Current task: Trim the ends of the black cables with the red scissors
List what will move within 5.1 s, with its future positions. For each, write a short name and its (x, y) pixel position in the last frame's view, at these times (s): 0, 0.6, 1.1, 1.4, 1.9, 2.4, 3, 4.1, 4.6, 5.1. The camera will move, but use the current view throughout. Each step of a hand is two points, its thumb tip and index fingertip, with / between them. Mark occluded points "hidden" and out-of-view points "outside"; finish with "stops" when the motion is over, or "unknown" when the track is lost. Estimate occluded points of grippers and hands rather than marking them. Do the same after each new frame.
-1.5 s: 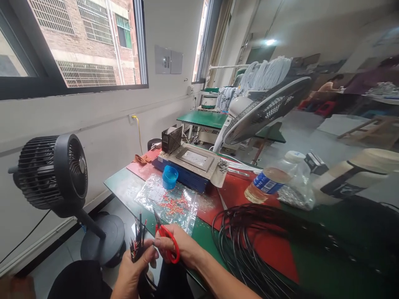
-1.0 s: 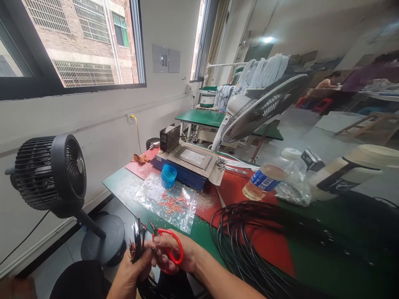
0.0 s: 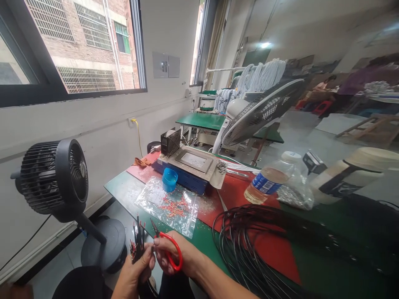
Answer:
left hand: (151, 245)/(153, 259) (151, 247)/(155, 251) (153, 247)/(156, 250) (152, 247)/(154, 251) (152, 247)/(154, 249) (152, 246)/(153, 244) (151, 245)/(148, 242) stops
right hand: (155, 239)/(160, 259) (157, 232)/(158, 256) (155, 234)/(157, 256) (153, 242)/(157, 259) (155, 236)/(158, 254) (155, 235)/(158, 252) (153, 236)/(158, 252) (154, 234)/(156, 251) (153, 237)/(155, 243) (153, 241)/(157, 248)

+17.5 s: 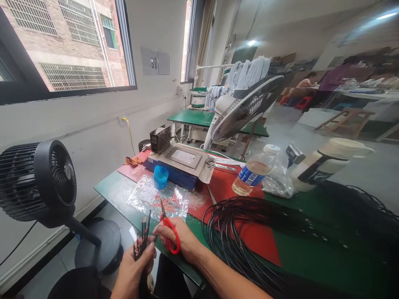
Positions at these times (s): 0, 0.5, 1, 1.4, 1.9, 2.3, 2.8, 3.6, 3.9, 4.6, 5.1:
red-handled scissors: (170, 231) (169, 233) (172, 227) (162, 242) (164, 235) (171, 226) (172, 229) (171, 232) stops
bundle of black cables: (141, 248) (138, 247) (135, 243) (129, 238) (132, 229) (137, 229) (142, 239) (143, 242) (143, 243) (144, 245) (141, 245)
left hand: (153, 242)/(154, 241) (151, 239)/(153, 249) (148, 232)/(147, 242) (142, 224)/(143, 225) (148, 219)/(147, 219) (151, 221)/(151, 220) (156, 234)/(154, 231) (156, 234)/(157, 238) (156, 235)/(158, 239) (157, 241)/(157, 251) (154, 237)/(155, 241)
right hand: (157, 230)/(156, 237) (155, 236)/(156, 239) (159, 225)/(159, 230) (152, 243)/(166, 245) (155, 238)/(174, 241) (159, 224)/(169, 236) (160, 226)/(163, 239) (160, 224)/(163, 244) (159, 227)/(163, 244) (157, 233)/(164, 251) (158, 232)/(163, 249)

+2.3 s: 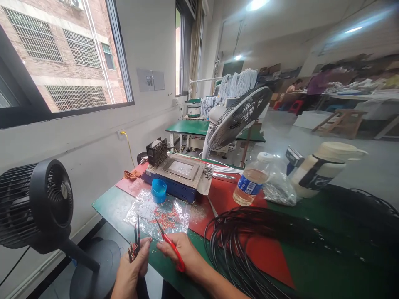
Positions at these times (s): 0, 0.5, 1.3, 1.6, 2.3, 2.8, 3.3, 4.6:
red-handled scissors: (170, 246) (170, 250) (170, 253) (170, 253) (171, 258) (169, 256) stops
bundle of black cables: (135, 251) (139, 263) (140, 266) (141, 267) (141, 270) (138, 269) stops
left hand: (148, 241)/(150, 240) (154, 256)/(153, 252) (154, 256)/(156, 260) (154, 257)/(156, 262) (155, 264)/(155, 276) (152, 259)/(154, 265) (152, 261)/(154, 270) (150, 259)/(153, 265)
right hand: (157, 244)/(168, 257) (157, 247)/(162, 262) (158, 244)/(161, 268) (156, 248)/(162, 268) (155, 254)/(163, 276) (156, 254)/(162, 274) (157, 248)/(162, 271) (155, 256)/(165, 271)

